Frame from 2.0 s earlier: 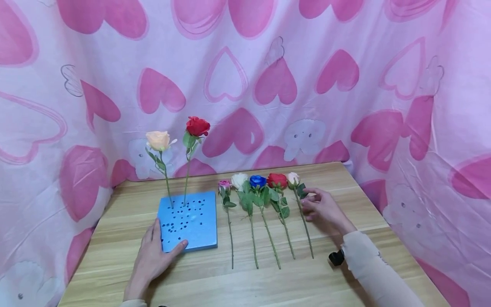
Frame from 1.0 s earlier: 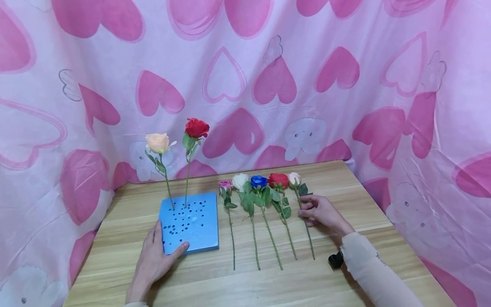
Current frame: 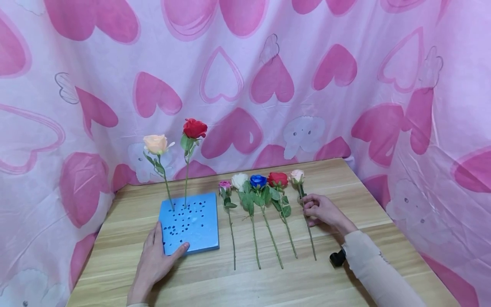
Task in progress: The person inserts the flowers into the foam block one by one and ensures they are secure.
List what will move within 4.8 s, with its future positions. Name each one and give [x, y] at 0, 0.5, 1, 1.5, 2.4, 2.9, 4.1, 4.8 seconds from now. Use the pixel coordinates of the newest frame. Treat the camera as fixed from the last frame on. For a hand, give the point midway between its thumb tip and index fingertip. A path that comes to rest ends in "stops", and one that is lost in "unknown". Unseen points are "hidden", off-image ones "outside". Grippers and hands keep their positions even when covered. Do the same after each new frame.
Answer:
pale pink rose: [302, 201] [303, 193] [305, 179] [297, 164] [259, 146] [241, 145] [207, 150] [201, 153]
right hand: [305, 208] [306, 200] [306, 186] [297, 170] [257, 155] [239, 154] [206, 162] [199, 164]

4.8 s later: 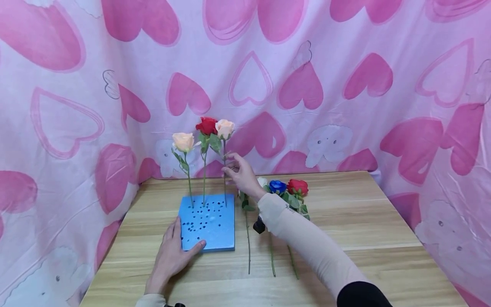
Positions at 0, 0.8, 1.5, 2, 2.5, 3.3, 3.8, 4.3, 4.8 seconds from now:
right hand: [222, 164] [219, 169] [221, 169] [224, 170] [233, 168] [271, 166] [301, 171] [316, 177] [314, 193]

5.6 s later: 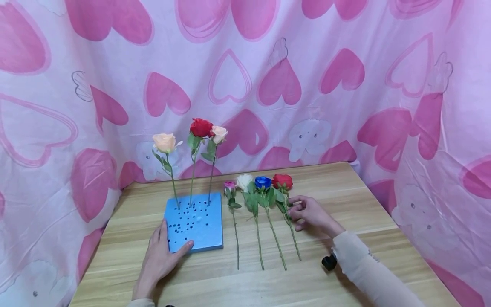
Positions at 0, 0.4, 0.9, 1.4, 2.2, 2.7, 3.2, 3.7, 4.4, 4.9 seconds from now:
red rose: [285, 206] [285, 206] [286, 206] [286, 206] [288, 205] [290, 198] [290, 184] [294, 169] [282, 156] [268, 153]
right hand: [290, 210] [289, 213] [288, 215] [287, 216] [290, 213] [290, 204] [290, 194] [291, 179] [279, 166] [264, 165]

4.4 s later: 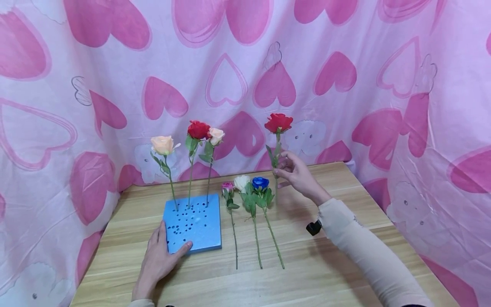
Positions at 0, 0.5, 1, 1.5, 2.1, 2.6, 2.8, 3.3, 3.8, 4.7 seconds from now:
red rose: [277, 155] [263, 153] [246, 152] [228, 153] [214, 158] [201, 163] [196, 165] [187, 169] [180, 172] [169, 177]
right hand: [276, 166] [260, 165] [244, 166] [227, 167] [213, 173] [202, 178] [197, 179] [187, 183] [181, 186] [170, 191]

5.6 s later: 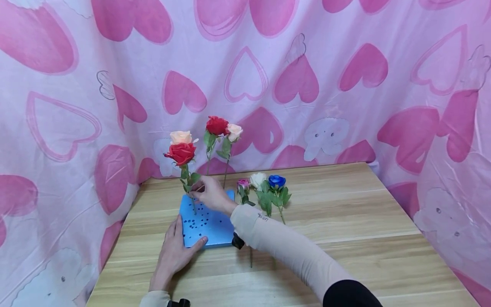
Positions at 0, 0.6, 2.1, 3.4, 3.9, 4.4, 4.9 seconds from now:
right hand: [188, 192] [191, 192] [215, 185] [276, 176] [283, 182] [285, 192] [287, 200]

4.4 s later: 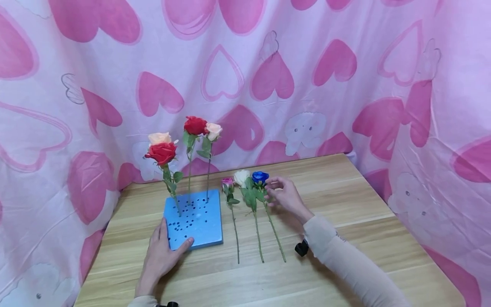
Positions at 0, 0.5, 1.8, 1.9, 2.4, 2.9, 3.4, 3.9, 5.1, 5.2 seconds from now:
blue rose: [265, 205] [265, 205] [266, 205] [267, 205] [267, 204] [268, 204] [270, 202] [271, 194] [270, 159] [270, 156]
right hand: [268, 188] [270, 195] [271, 202] [271, 203] [268, 206] [268, 207] [269, 204] [270, 196] [267, 167] [267, 165]

